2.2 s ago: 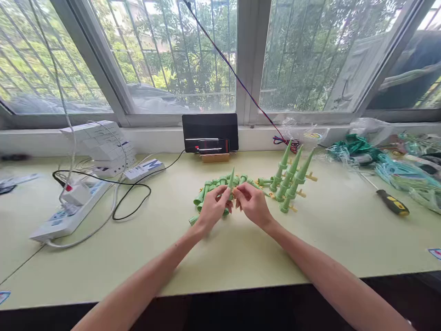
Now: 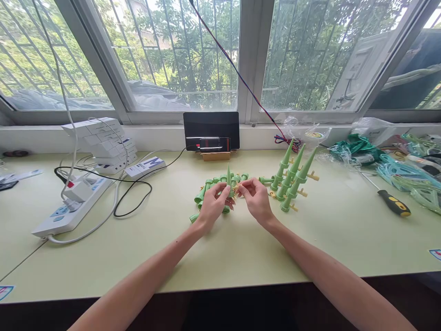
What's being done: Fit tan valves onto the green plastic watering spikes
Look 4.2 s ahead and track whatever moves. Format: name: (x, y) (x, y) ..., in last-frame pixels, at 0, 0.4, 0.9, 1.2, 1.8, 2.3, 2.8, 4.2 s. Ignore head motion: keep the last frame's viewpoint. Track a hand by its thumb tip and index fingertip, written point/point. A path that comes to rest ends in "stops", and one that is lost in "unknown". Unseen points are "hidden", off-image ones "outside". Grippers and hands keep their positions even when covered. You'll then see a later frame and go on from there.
right hand: (238, 184)/(242, 187) (237, 185)/(241, 189) (236, 187)/(239, 193) (236, 186)/(238, 196) (235, 188)/(238, 195) (236, 189)/(240, 199) (236, 192)/(240, 200) (237, 192)/(245, 203)

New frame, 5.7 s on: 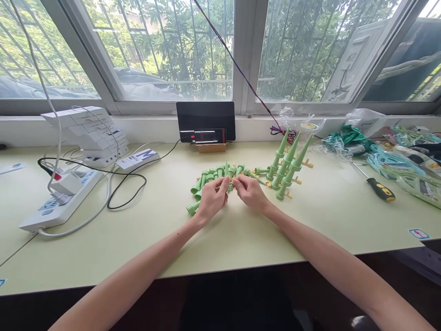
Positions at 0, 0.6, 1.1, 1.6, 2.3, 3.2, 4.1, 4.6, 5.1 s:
green plastic watering spike: (227, 176) (229, 179) (228, 183) (228, 182) (235, 171) (239, 171) (235, 170) (233, 175) (233, 174)
tan plastic valve: (232, 182) (234, 183) (233, 185) (233, 184) hidden hidden (240, 176) (238, 181) (239, 180)
left hand: (232, 178)/(232, 189) (236, 185)/(236, 184) (236, 189)/(234, 185) (235, 188)/(234, 186) (240, 175)/(240, 179) (242, 176)/(242, 179) (238, 175)/(241, 180) (232, 176)/(237, 188) (231, 175)/(235, 188)
right hand: (232, 180)/(238, 190) (235, 180)/(241, 192) (235, 182)/(243, 194) (235, 184)/(240, 195) (242, 177)/(243, 187) (242, 175)/(245, 184) (243, 175)/(243, 185) (241, 180)/(242, 189) (240, 179)/(240, 187)

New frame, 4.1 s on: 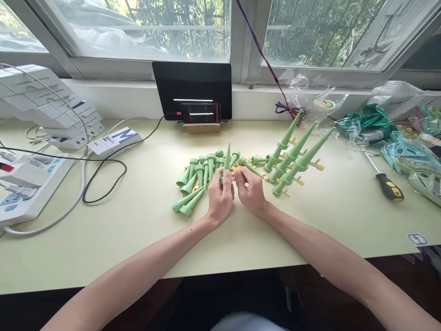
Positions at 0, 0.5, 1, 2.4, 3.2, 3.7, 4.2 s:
left hand: (230, 172)/(234, 176) (223, 174)/(228, 185) stops
right hand: (236, 173)/(235, 182) (234, 178)/(235, 188) (232, 176)/(233, 184) (231, 176)/(238, 189) stops

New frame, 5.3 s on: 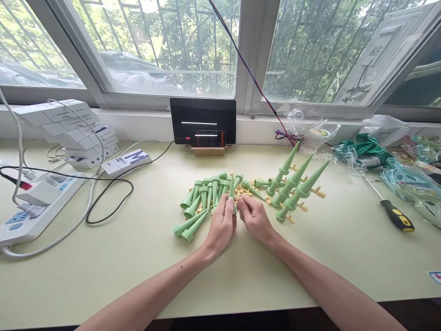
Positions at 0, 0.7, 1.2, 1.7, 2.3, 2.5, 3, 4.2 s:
right hand: (238, 198)/(243, 212) (239, 200)/(240, 211) (240, 198)/(245, 213) (240, 198)/(247, 213) (240, 199)/(247, 212) (240, 198)/(247, 212) (239, 199)/(242, 211) (237, 201)/(234, 200)

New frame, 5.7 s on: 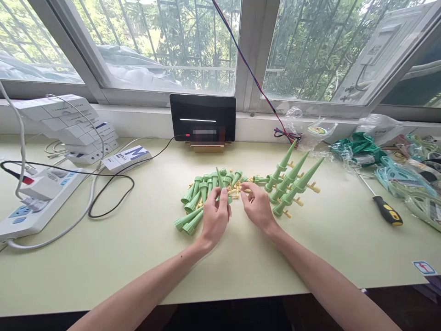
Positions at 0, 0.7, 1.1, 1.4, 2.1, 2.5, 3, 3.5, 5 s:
green plastic watering spike: (222, 186) (232, 192) (232, 200) (232, 204) (232, 210) stops
tan plastic valve: (232, 193) (239, 199) (239, 203) (239, 207) (239, 215) stops
left hand: (228, 190)/(230, 196) (237, 196)/(237, 199) (235, 202)/(233, 196) (235, 206)/(235, 200) (233, 194)/(232, 196) (231, 193)/(230, 195) (235, 196)/(233, 197) (228, 189)/(226, 188) (230, 191)/(229, 192)
right hand: (242, 192)/(239, 187) (240, 199)/(233, 195) (241, 197)/(235, 195) (242, 196)/(237, 194) (241, 196)/(237, 192) (241, 197)/(237, 192) (243, 196)/(239, 197) (238, 192)/(234, 193) (234, 196)/(230, 197)

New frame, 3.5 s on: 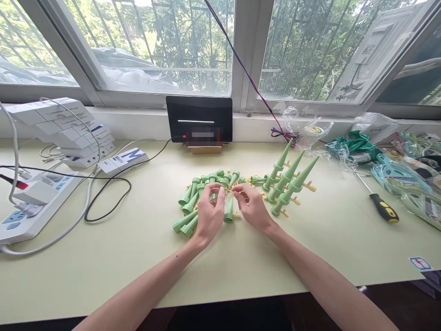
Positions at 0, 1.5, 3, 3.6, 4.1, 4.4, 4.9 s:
green plastic watering spike: (229, 211) (229, 211) (235, 207) (221, 188) (214, 190) stops
tan plastic valve: (236, 215) (236, 215) (243, 213) (230, 197) (223, 197) stops
small tan valve plug: (232, 190) (229, 196) (246, 185) (242, 187) (235, 194) (232, 196) (229, 198)
left hand: (225, 189)/(224, 189) (227, 192)/(227, 193) (239, 207)/(235, 199) (229, 192)/(223, 199) (222, 193)/(218, 194) stops
right hand: (235, 193)/(231, 194) (232, 196)/(228, 197) (246, 189)/(243, 189) (244, 190)/(242, 191) (237, 197)/(234, 197) (234, 199)/(231, 199) (231, 201)/(230, 200)

